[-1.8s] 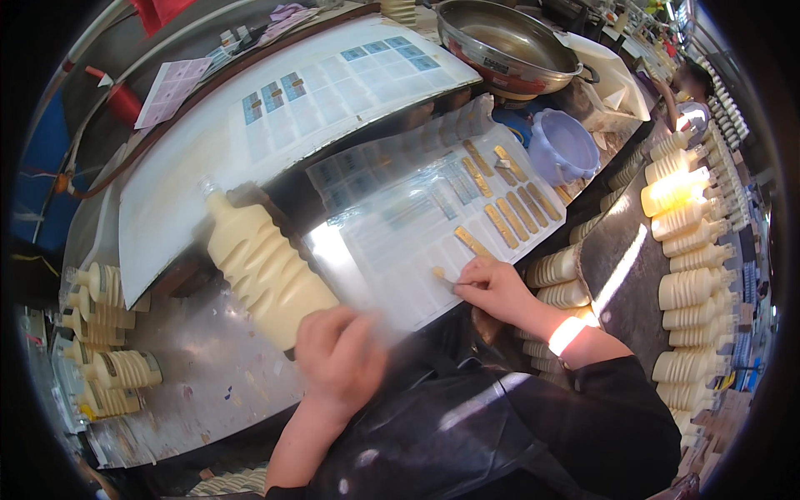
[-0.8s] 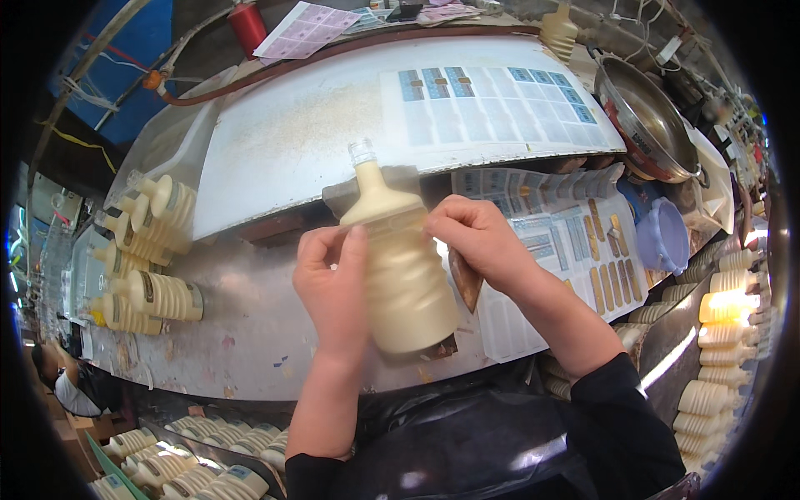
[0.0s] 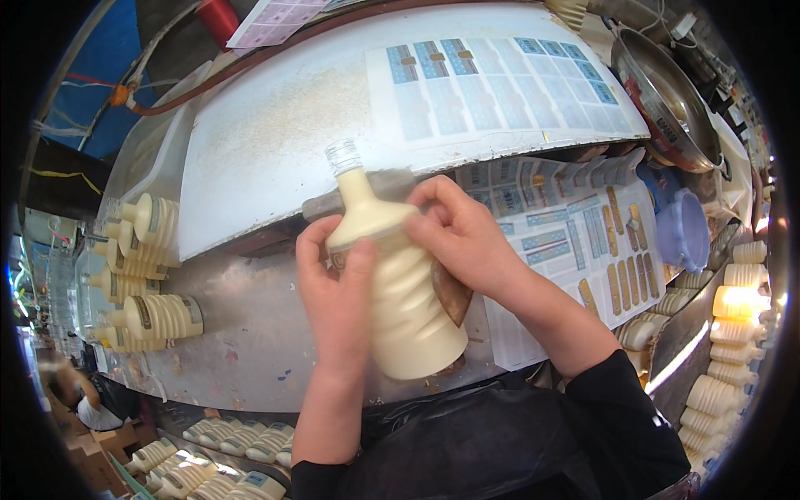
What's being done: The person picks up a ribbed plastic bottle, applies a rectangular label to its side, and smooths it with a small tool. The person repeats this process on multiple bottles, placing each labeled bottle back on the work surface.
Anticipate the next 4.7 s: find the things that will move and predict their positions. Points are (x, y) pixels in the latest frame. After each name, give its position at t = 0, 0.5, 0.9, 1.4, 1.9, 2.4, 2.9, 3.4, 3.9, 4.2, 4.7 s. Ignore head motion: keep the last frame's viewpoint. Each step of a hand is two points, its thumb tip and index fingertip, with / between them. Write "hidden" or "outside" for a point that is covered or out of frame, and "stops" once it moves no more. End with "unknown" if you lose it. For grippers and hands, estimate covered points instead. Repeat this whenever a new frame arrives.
brown flat scraper: (452, 294) (454, 297) (448, 303) (449, 300) (449, 299) (455, 295) (459, 292) (462, 291) (457, 295) (451, 302) (447, 201)
right hand: (403, 226)/(413, 213) (403, 227)/(409, 211) (391, 237)/(414, 211) (397, 231)/(412, 213) (397, 230)/(413, 213) (403, 224)/(407, 212) (409, 215)/(405, 208) (408, 213)/(407, 210) (408, 219)/(405, 212) (397, 225)/(411, 211) (446, 187)/(434, 172)

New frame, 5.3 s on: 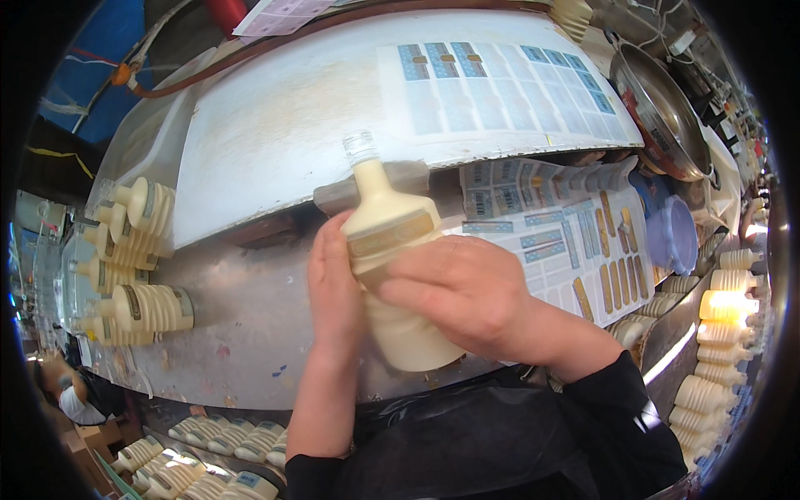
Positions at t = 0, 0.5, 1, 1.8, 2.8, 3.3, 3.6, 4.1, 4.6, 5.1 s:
brown flat scraper: (379, 275) (452, 295) (443, 295) (448, 296) (474, 192) (366, 283) (348, 262) (377, 218) (384, 177) (411, 193)
left hand: (326, 228)/(354, 211) (357, 232)/(360, 214) (352, 226)/(364, 218) (351, 228)/(361, 217) (358, 231)/(360, 217) (336, 232)/(353, 219) (324, 237)/(355, 219) (309, 243)/(358, 221) (306, 248)/(354, 222) (357, 236)/(368, 219)
right hand: (424, 284)/(402, 266) (393, 232)/(420, 198) (390, 232)/(420, 204) (397, 229)/(425, 201) (482, 189)/(476, 183) (399, 313)/(376, 294) (368, 322)/(354, 305) (386, 223)/(365, 200) (382, 187)/(380, 140) (421, 196)/(415, 153)

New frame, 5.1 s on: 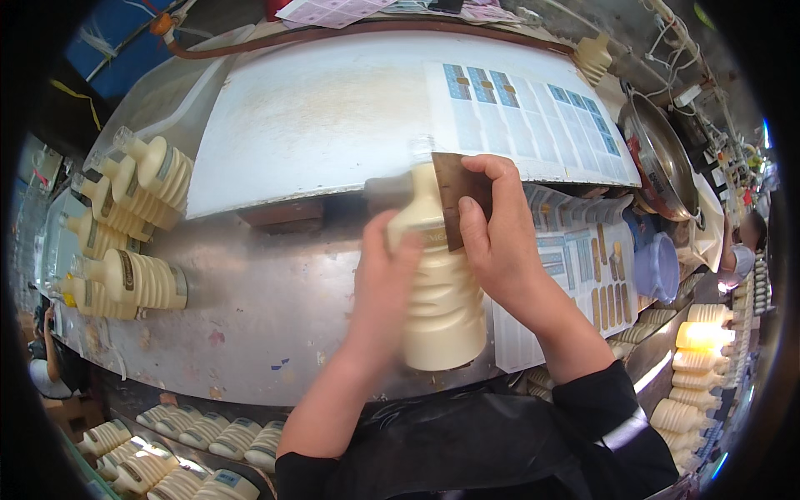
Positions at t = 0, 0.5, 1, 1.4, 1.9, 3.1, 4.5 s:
gold strip label: (432, 236) (416, 234) (414, 234) (422, 234) (426, 229) (423, 226) (411, 232)
brown flat scraper: (461, 196) (488, 171) (505, 215) (478, 281) (481, 279) (479, 180) (508, 163)
left hand: (401, 229)/(404, 216) (367, 229)/(394, 222) (400, 229)/(383, 207) (409, 228)/(386, 208) (402, 221)/(397, 208) (444, 299)/(390, 237) (431, 314)/(366, 246)
right hand: (469, 200)/(471, 161) (492, 183)/(499, 140) (503, 192)/(491, 183) (448, 219)/(433, 214) (449, 213)/(434, 213) (478, 179)/(484, 144) (518, 121)/(511, 112)

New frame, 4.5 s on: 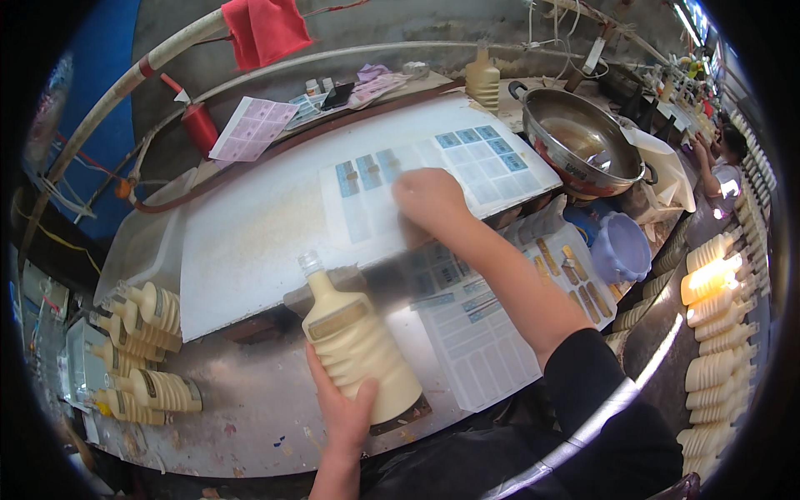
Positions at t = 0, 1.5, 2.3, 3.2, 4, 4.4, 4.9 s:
gold strip label: (338, 321) (338, 306) (338, 304) (336, 303) (336, 302) (339, 298) (340, 295)
blue label with gold emblem: (390, 166) (383, 394) (384, 391) (384, 390) (384, 390) (389, 381) (394, 376)
brown flat scraper: (414, 231) hidden (452, 410) (448, 411) (452, 412) (466, 398) (471, 395)
left hand: (370, 381)/(309, 341) (366, 389)/(332, 368) (363, 394)/(331, 368) (353, 397)/(326, 367) (356, 402)/(332, 374) (390, 401)/(341, 378) (390, 400)/(341, 378)
right hand: (407, 192)/(403, 184) (435, 390)/(421, 389) (398, 378)/(393, 356) (401, 374)/(394, 356) (406, 376)/(396, 348) (427, 353)/(409, 350) (434, 357)/(413, 355)

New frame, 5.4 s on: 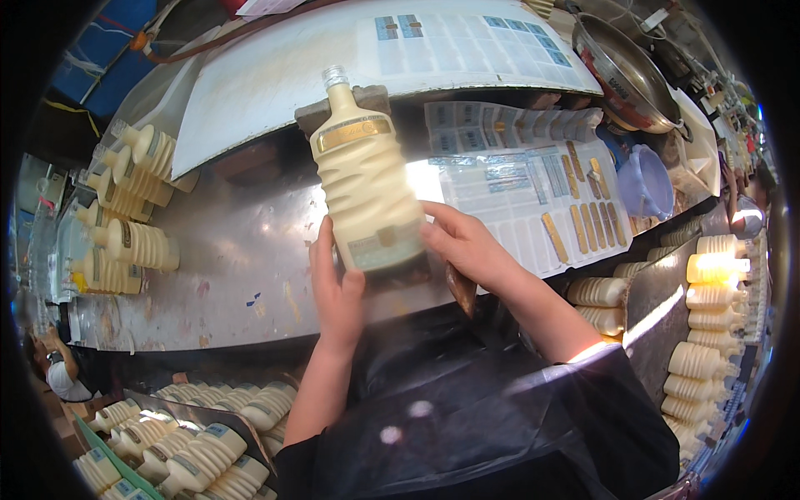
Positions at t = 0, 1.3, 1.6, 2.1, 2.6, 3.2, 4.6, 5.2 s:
blue label with gold emblem: (384, 244) (380, 246) (380, 247) (378, 250) (381, 251) (386, 244) (399, 238) (400, 237)
brown flat scraper: (460, 287) (447, 291) (449, 293) (397, 247) (417, 242) (466, 253) (390, 288) (380, 287)
left hand: (374, 262)/(331, 214) (363, 247)/(330, 217) (368, 246)/(332, 217) (348, 244)/(329, 216) (339, 236)/(326, 211) (325, 242)/(324, 212) (389, 258)/(343, 218) (386, 257)/(346, 218)
right hand: (418, 230)/(409, 210) (405, 236)/(403, 210) (404, 242)/(404, 211) (407, 247)/(400, 218) (424, 244)/(425, 220) (450, 206)/(434, 202) (416, 288)/(398, 281) (407, 295)/(377, 280)

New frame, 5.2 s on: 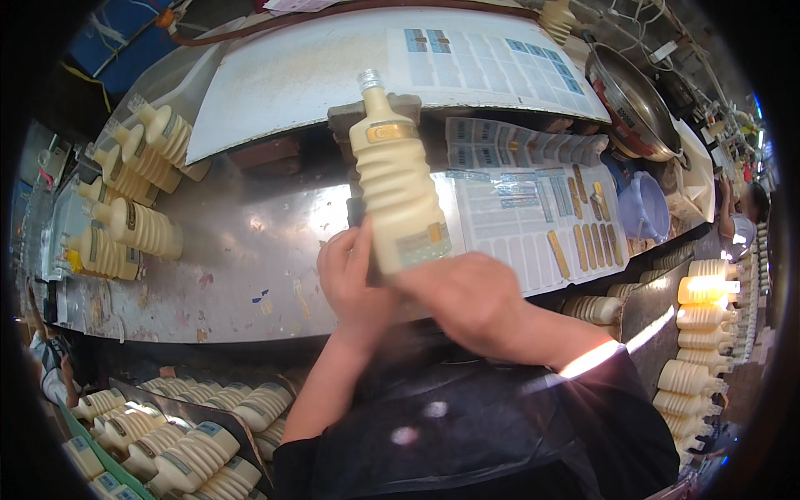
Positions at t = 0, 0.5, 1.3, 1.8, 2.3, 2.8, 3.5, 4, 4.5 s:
gold strip label: (390, 131) (391, 132) (384, 139) (378, 138) (379, 135) (378, 138) (386, 140) (382, 141) (385, 151)
blue label with gold emblem: (421, 242) (412, 251) (407, 251) (402, 248) (400, 246) (385, 252) (391, 254) (404, 250) (404, 260)
brown flat scraper: (406, 287) (443, 260) (458, 260) (453, 259) (446, 227) (413, 251) (431, 245) (451, 170) (431, 173)
left hand: (404, 261)/(371, 219) (401, 267)/(371, 218) (373, 242)/(348, 210) (370, 243)/(347, 214) (358, 243)/(356, 211) (353, 241)/(356, 214) (363, 235)/(350, 218) (332, 184)/(327, 161) (348, 147)/(350, 140)
right hand: (430, 297)/(405, 279) (446, 251)/(452, 226) (465, 246)/(465, 236) (460, 244)/(460, 232) (454, 218)/(456, 198) (428, 273)/(425, 258) (432, 249)/(440, 223) (453, 159)/(465, 141) (435, 153)/(432, 150)

